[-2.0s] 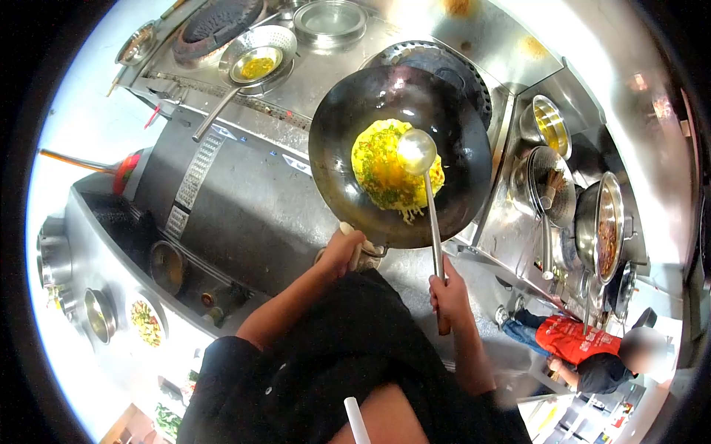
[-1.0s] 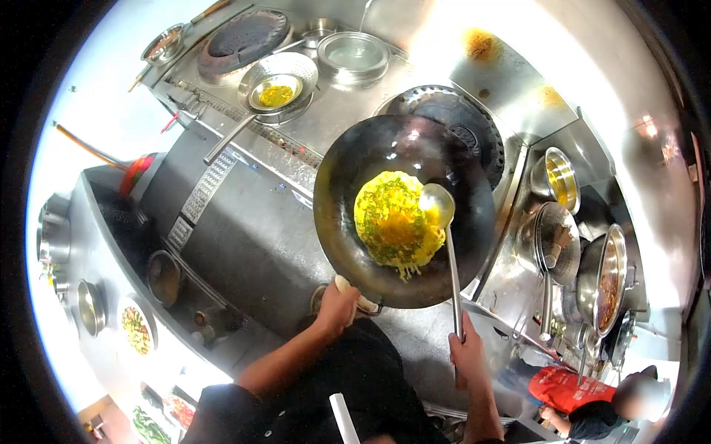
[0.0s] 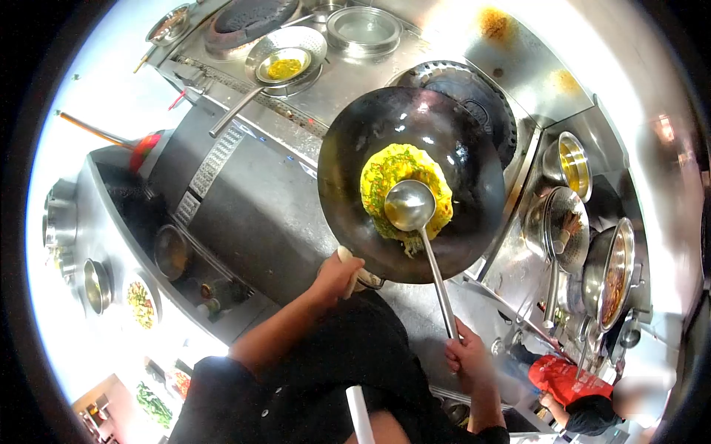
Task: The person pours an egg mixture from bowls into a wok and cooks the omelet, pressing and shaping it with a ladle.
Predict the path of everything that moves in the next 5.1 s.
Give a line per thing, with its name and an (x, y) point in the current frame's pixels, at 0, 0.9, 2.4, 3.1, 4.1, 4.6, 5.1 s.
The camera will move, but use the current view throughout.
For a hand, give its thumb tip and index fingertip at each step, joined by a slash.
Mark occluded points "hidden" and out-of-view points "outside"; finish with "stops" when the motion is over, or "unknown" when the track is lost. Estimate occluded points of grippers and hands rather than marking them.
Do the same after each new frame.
black wok: (411, 185) (413, 184) (410, 182) (411, 181) (410, 159) stops
long steel ladle: (432, 262) (444, 267) (459, 292) (455, 256) (456, 238) (443, 234) (445, 235)
yellow omelet with herbs: (405, 189) (407, 192) (404, 188) (404, 187) (403, 160) stops
left hand: (359, 259)/(358, 262) (364, 258)/(368, 272) (362, 261)/(364, 256) (366, 256)/(366, 262) (365, 244)/(362, 237) (365, 246)/(362, 235) (366, 248)/(363, 240)
right hand: (448, 345)/(449, 317) (428, 339)/(433, 342) (493, 376)/(495, 347) (449, 330)/(460, 308) (444, 318)/(456, 299) (434, 318)/(447, 297) (431, 322)/(445, 301)

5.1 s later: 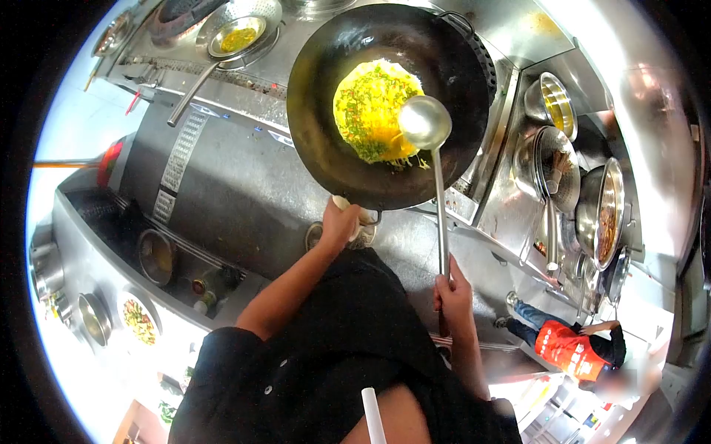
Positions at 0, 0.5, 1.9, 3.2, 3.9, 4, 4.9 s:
black wok: (388, 107) (416, 70) (444, 32) (446, 37) (452, 39) (454, 39) (443, 54)
long steel ladle: (439, 183) (502, 178) (472, 115) (481, 112) (489, 99) (490, 99) (471, 124)
yellow omelet with herbs: (379, 111) (411, 81) (439, 39) (442, 44) (446, 46) (448, 46) (442, 62)
left hand: (355, 208)/(351, 201) (389, 154)/(392, 152) (418, 93)/(396, 94) (410, 90)/(391, 89) (424, 98)/(422, 103) (426, 99)/(426, 103) (408, 137)/(408, 135)
right hand: (437, 277)/(447, 253) (478, 276)/(489, 254) (442, 171)/(442, 179) (450, 174)/(449, 183) (481, 159)/(484, 153) (487, 155)/(491, 145) (466, 207)/(480, 188)

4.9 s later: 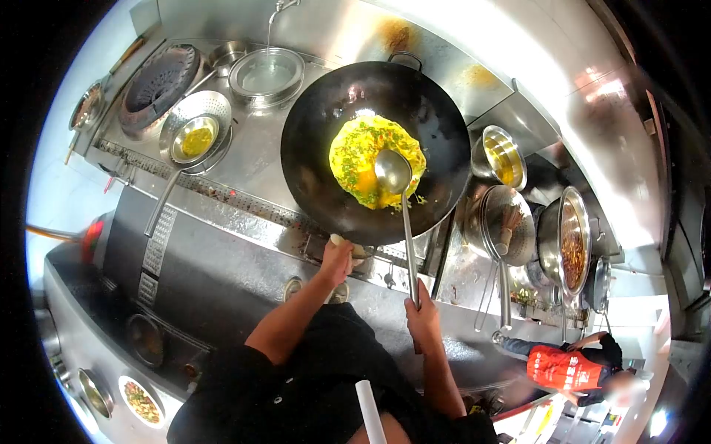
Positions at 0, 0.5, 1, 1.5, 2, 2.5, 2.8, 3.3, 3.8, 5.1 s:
black wok: (375, 153) (368, 182) (354, 224) (338, 264) (341, 268) (337, 280) (337, 284) (341, 297) (342, 297) (355, 287)
long steel ladle: (407, 222) (405, 247) (413, 275) (422, 293) (405, 313) (405, 324) (406, 327) (415, 330) (417, 328) (423, 334)
yellow omelet with herbs: (375, 162) (368, 190) (354, 235) (340, 275) (339, 280) (336, 293) (336, 297) (339, 313) (342, 312) (357, 299)
left hand: (352, 243)/(353, 240) (344, 273)/(345, 267) (340, 314)/(341, 307) (324, 343)/(326, 341) (319, 339)/(324, 345) (316, 346)/(320, 349) (312, 346)/(315, 349) (310, 352)/(310, 352) (309, 353)/(310, 354) (317, 347)/(326, 355)
right hand: (409, 300)/(421, 280) (406, 330)/(418, 309) (411, 352)/(421, 331) (402, 372)/(404, 372) (389, 384)/(393, 384) (392, 391)/(397, 378) (396, 392)/(405, 374) (405, 396)/(413, 376) (405, 396)/(416, 376) (403, 412)/(416, 394)

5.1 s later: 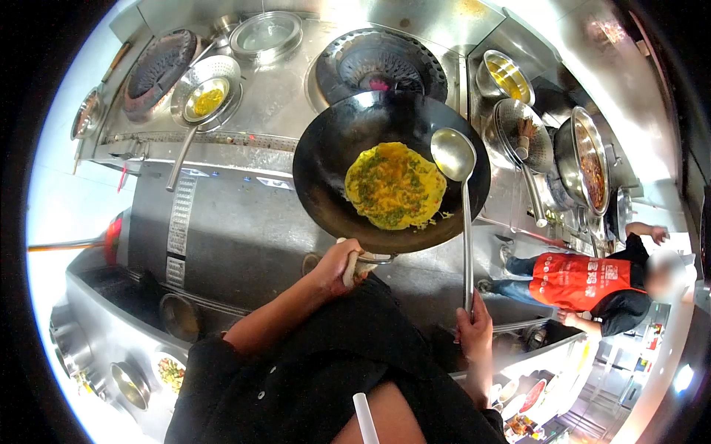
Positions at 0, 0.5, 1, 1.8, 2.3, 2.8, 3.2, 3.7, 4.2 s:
black wok: (391, 172) (392, 172) (398, 159) (382, 167) (378, 165) (370, 162) stops
long steel ladle: (467, 218) (466, 219) (471, 222) (450, 217) (397, 202) (413, 188) (418, 185) (424, 191) (410, 187)
yellow omelet with herbs: (394, 185) (397, 184) (401, 170) (382, 179) (377, 180) (366, 176) (367, 176) (366, 174) (363, 172)
left hand: (358, 244)/(369, 255) (361, 247)/(370, 256) (362, 240)/(370, 248) (348, 243)/(356, 250) (340, 240)/(346, 247) (327, 235)/(332, 241) (326, 236)/(328, 241) (324, 232)/(329, 238) (322, 229)/(326, 230)
right hand: (459, 312)/(470, 290) (457, 311)/(468, 290) (456, 313)/(467, 293) (457, 302)/(464, 279) (427, 259)/(422, 229) (433, 250)/(438, 220) (435, 247)/(441, 218) (441, 249)/(445, 223) (431, 248)/(430, 221)

